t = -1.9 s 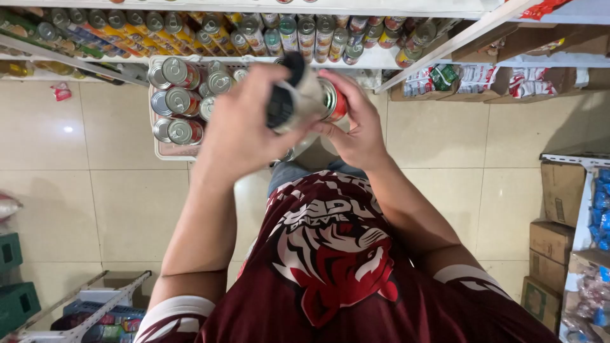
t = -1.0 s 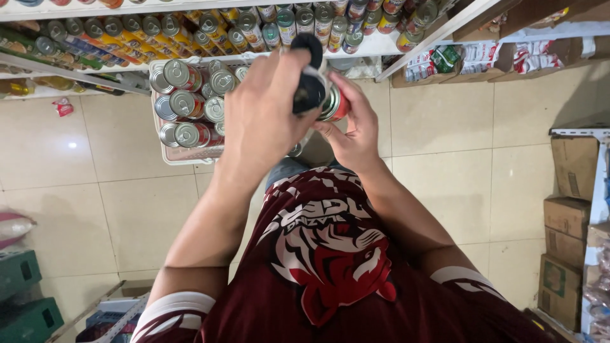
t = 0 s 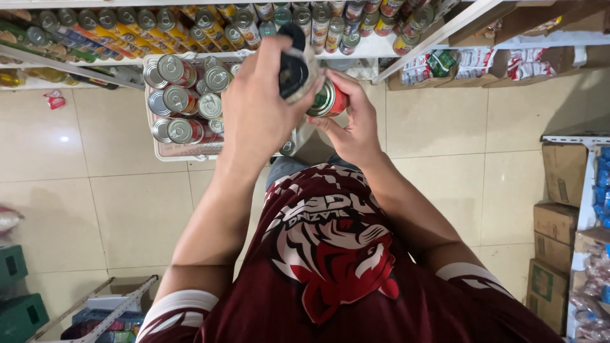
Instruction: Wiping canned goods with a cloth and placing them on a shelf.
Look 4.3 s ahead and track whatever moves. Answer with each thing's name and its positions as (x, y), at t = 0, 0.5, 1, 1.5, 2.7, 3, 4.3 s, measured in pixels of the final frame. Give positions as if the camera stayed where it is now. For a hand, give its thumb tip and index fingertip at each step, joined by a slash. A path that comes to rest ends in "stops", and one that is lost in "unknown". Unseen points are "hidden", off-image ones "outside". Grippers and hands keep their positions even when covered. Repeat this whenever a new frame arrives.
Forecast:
beige cloth with black trim: (298, 69) (267, 87) (296, 90) (308, 92) (284, 124) (277, 100) (301, 99)
small red can: (328, 98) (330, 86) (336, 78) (343, 78) (303, 90) (342, 104) (345, 95)
left hand: (318, 81)/(285, 48) (284, 90)/(253, 66) (317, 101)/(283, 86) (319, 117)/(297, 85) (306, 144)/(270, 117) (308, 108)/(266, 79) (307, 76)/(294, 75)
right hand: (307, 121)/(329, 74) (355, 77)/(325, 62) (363, 70)/(328, 74) (370, 72)/(335, 75) (322, 91)/(298, 96) (364, 102)/(355, 80) (352, 113)/(360, 62)

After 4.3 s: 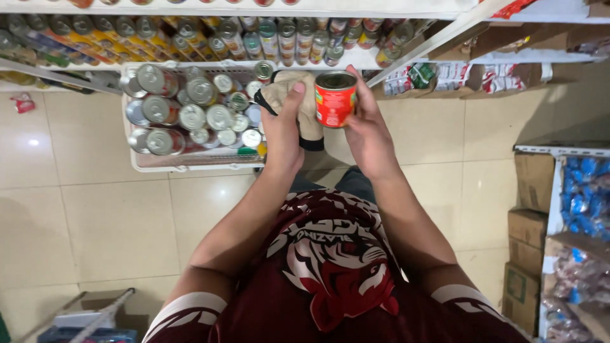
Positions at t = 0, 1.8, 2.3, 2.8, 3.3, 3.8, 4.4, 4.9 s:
beige cloth with black trim: (291, 103) hidden hidden hidden (274, 132) (196, 152) (199, 134) (271, 116)
small red can: (335, 99) outside outside outside hidden hidden hidden hidden
small red can: (264, 71) (264, 71) (264, 71) (264, 71) (264, 71) (193, 26) (190, 18) (255, 81)
left hand: (298, 80)/(284, 80) (349, 116)/(340, 109) unknown
right hand: (343, 117)/(349, 68) outside outside outside (272, 22)/(273, 22) (258, 56)/(243, 37) (262, 53)/(260, 27) (301, 94)/(292, 86)

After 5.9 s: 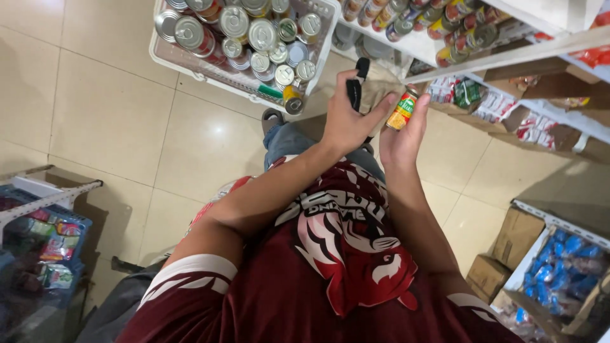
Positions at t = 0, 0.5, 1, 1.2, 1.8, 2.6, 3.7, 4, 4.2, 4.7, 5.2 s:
beige cloth with black trim: (370, 93) (371, 89) (365, 72) (375, 90) (389, 68) (401, 80) (356, 49) (347, 56) (352, 62) (371, 57) (385, 74)
small red can: (403, 110) (402, 116) (406, 96) (428, 80) (427, 99) (441, 93) (401, 72) (390, 74) (393, 71) (419, 65) (429, 84)
left hand: (393, 102)/(364, 76) (391, 91)/(369, 68) (385, 77)/(353, 55) (402, 96)/(369, 68) (407, 85)/(384, 41) (415, 98)/(394, 58) (386, 42)/(349, 17) (379, 62)/(344, 32) (378, 61)/(341, 37) (401, 80)/(365, 36) (411, 93)/(374, 56)
right hand: (428, 99)/(409, 88) (438, 106)/(411, 88) (397, 102)/(400, 90) (423, 91)/(417, 82) (446, 102)/(428, 74) (457, 101)/(433, 76) (433, 73)/(414, 40) (413, 68)/(394, 47) (408, 59)/(394, 42) (428, 76)/(422, 63) (459, 89)/(432, 67)

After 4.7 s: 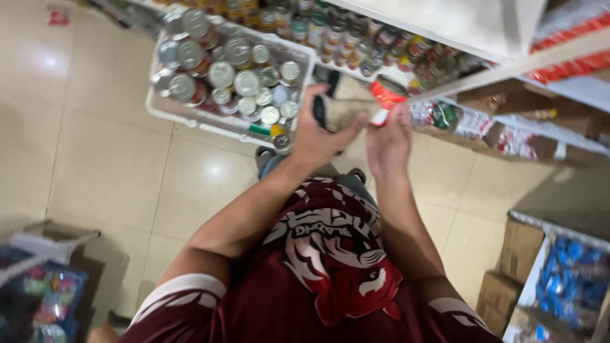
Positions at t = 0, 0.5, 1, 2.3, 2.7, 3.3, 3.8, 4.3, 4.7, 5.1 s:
beige cloth with black trim: (341, 100) (356, 112) (378, 121) (360, 94) (360, 96) (352, 88) (377, 100) (375, 113) (360, 84) (379, 121)
small red can: (386, 100) (394, 116) (416, 125) (395, 114) (396, 118) (399, 105) (406, 96) (405, 89) (398, 103) (403, 97)
left hand: (370, 116)/(334, 83) (382, 125)/(345, 97) (402, 138)/(369, 104) (389, 103)/(346, 76) (385, 102)/(345, 74) (378, 98)/(337, 69) (389, 119)/(363, 81) (393, 132)/(366, 99) (384, 101)/(347, 70) (396, 142)/(375, 102)
right hand: (397, 107)/(390, 96) (424, 117)/(398, 99) (449, 118)/(412, 103) (401, 108)/(394, 94) (432, 115)/(399, 93) (437, 103)/(386, 96) (416, 95)/(385, 93) (432, 94)/(388, 84) (421, 104)/(389, 93) (422, 109)/(387, 96)

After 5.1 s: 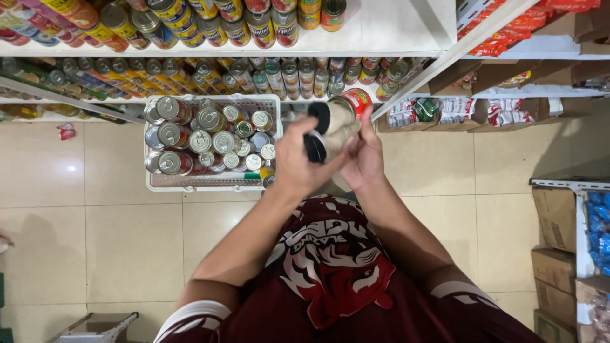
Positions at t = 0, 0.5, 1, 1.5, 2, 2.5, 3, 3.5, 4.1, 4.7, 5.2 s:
beige cloth with black trim: (331, 131) (324, 133) (278, 112) (327, 115) (330, 130) (317, 115) (306, 105) (307, 111) (306, 110) (315, 135) (309, 142)
small red can: (352, 106) (357, 104) (343, 113) (342, 116) (341, 118) (340, 121) (329, 127) (328, 133) (325, 135) (337, 110) (341, 107)
left hand: (352, 145)/(321, 117) (340, 148)/(312, 123) (304, 112)/(267, 97) (328, 139)/(318, 96) (334, 150)/(324, 120) (319, 136)/(307, 102) (315, 128)/(300, 93) (318, 132)/(298, 97) (314, 130)/(298, 98) (334, 144)/(296, 125) (333, 151)/(297, 135)
right hand: (371, 111)/(339, 110) (380, 108)/(345, 114) (321, 128)/(350, 90) (321, 142)/(333, 110) (324, 134)/(332, 104) (326, 136)/(340, 101) (317, 143)/(328, 106) (309, 146)/(323, 112) (307, 152)/(321, 115) (357, 103)/(332, 115) (365, 93)/(334, 104)

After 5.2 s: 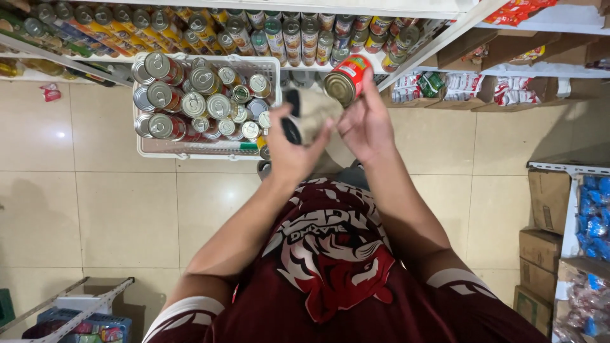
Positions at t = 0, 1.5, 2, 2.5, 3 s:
beige cloth with black trim: (310, 116) hidden hidden (306, 152) (271, 132)
small red can: (347, 79) outside outside outside hidden
right hand: (375, 64)/(339, 75) outside outside outside (324, 23)/(331, 3)

